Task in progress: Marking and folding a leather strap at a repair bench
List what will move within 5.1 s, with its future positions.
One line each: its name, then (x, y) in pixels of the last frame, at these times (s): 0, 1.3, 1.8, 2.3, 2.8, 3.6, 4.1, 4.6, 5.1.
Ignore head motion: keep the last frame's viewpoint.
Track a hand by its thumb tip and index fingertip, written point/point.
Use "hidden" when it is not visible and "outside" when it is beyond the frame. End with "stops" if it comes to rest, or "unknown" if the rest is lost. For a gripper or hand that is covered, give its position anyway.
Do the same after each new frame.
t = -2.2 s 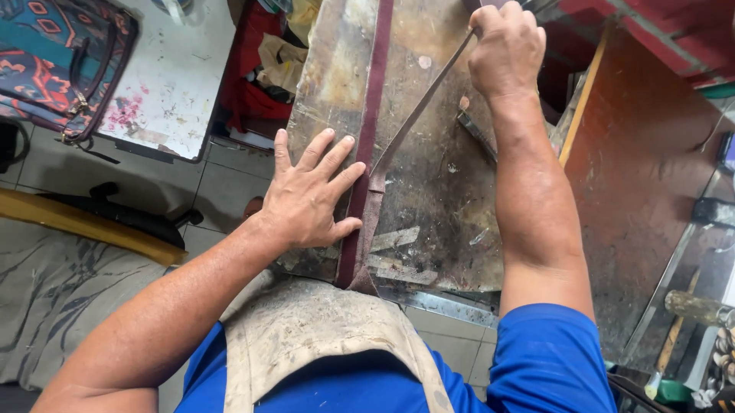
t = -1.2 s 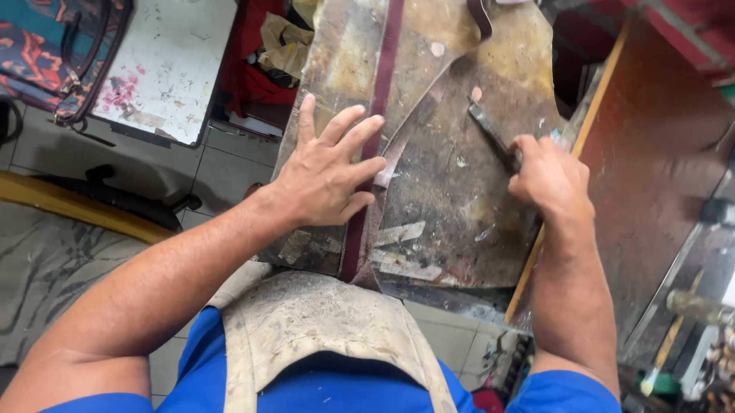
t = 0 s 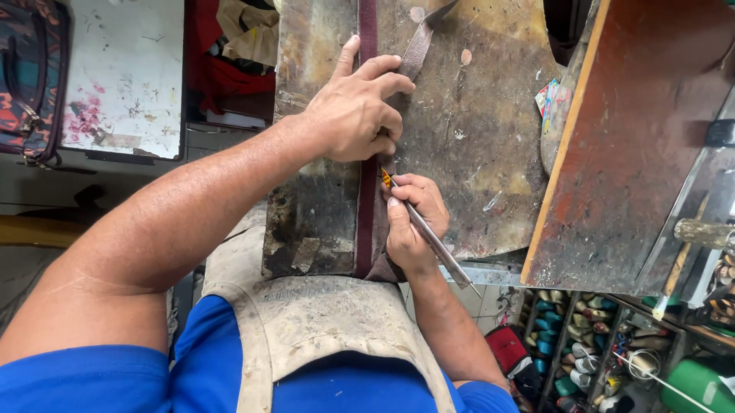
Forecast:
long maroon webbing strap: (367, 184) (367, 184) (367, 184) (367, 184) (367, 184) (367, 184) (368, 206) (362, 208) (363, 183)
shiny maroon leather strip: (423, 34) (423, 34) (423, 34) (423, 34) (420, 29) (419, 94) (540, 98) (559, 105) (565, 145)
metal utility knife with yellow tip: (427, 232) (419, 229) (411, 243) (412, 246) (501, 187) (476, 183) stops
left hand: (390, 151)/(389, 144) (393, 153)/(401, 120) (393, 154)/(400, 119) (395, 152)/(402, 118) (413, 136)/(419, 92) (411, 115)/(415, 88) (384, 170)/(366, 138) (370, 157)/(355, 125) (371, 141)/(351, 109)
right hand: (396, 198)/(392, 195) (392, 190)/(391, 185) (391, 200)/(390, 198) (392, 207)/(392, 209) (475, 200)/(477, 199) (448, 189)/(448, 194) (659, 136)/(668, 128) (624, 169)/(624, 200) (396, 316)/(408, 270)

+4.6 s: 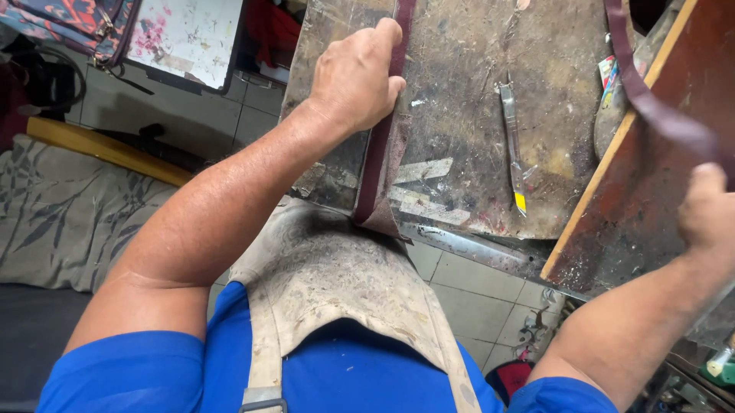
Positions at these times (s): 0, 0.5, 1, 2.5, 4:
long maroon webbing strap: (381, 132) (389, 109) (371, 144) (327, 271) (329, 319)
shiny maroon leather strip: (635, 86) (636, 101) stops
left hand: (402, 83)/(392, 42) (406, 69)/(392, 27) (360, 202)/(362, 166) (263, 388)/(271, 393) (279, 364)/(283, 349)
right hand: (706, 165)/(698, 208) (393, 252)/(416, 204) (397, 245)/(421, 242) (330, 274)/(341, 257) (340, 351)/(330, 295)

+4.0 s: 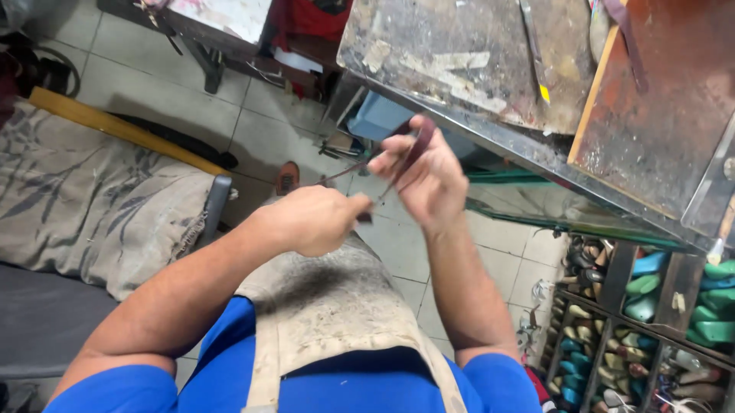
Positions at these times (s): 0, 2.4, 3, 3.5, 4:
long maroon webbing strap: (421, 132) (605, 136) (608, 178) (634, 40) outside
left hand: (353, 226)/(352, 219) (433, 203)/(432, 204) (410, 253)/(415, 245) (463, 179)/(462, 177) (428, 107)/(455, 63)

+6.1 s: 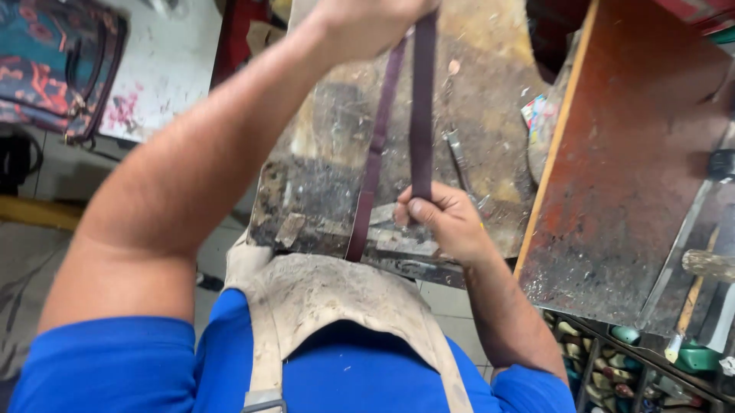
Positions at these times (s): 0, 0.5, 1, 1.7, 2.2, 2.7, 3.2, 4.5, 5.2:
shiny maroon leather strip: (423, 98) (417, 82) (406, 92) (393, 96) stops
right hand: (407, 206)/(402, 201) (395, 168)/(394, 153) (390, 165)/(392, 153) (364, 179)/(367, 165) stops

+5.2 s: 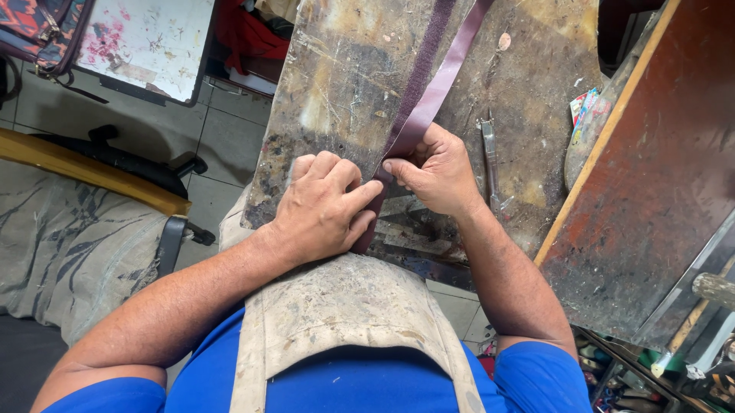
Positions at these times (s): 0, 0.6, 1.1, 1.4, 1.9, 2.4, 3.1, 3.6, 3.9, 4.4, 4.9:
left hand: (372, 212)/(373, 191) (372, 210)/(358, 202) (372, 209)/(356, 205) (372, 210)/(358, 203) (369, 215)/(382, 183) (368, 217)/(381, 182) (367, 216)/(381, 179) (369, 215)/(360, 181) stops

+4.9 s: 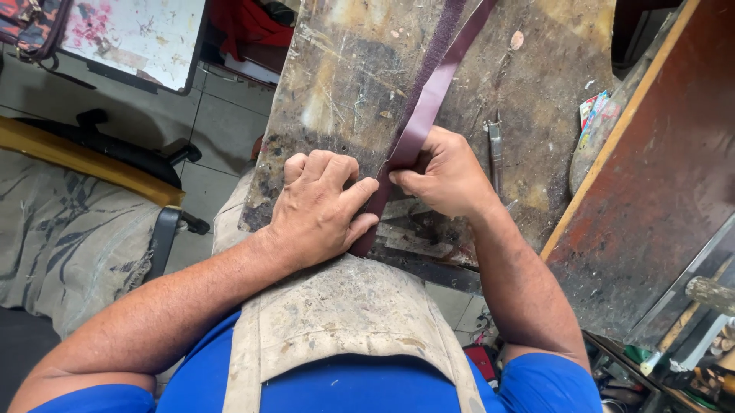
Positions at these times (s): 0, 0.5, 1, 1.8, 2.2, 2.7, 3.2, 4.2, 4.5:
shiny maroon leather strip: (438, 85) (437, 88) (443, 87) (441, 83) (441, 85) (441, 85) (443, 82) (471, 16) (479, 6)
left hand: (377, 213)/(367, 186) (379, 212)/(381, 185) (381, 209)/(375, 186) (379, 204)/(367, 185) (378, 202)/(366, 187) (382, 206)/(362, 189) (383, 208)/(381, 176) (371, 218)/(379, 184) (369, 216)/(377, 182)
right hand: (393, 169)/(393, 161) (392, 170)/(398, 156) (393, 204)/(405, 202) (385, 223)/(377, 204) (387, 225)/(377, 199) (392, 196)/(413, 181) (400, 198)/(398, 190) (417, 89)/(451, 40) (415, 85)/(449, 42)

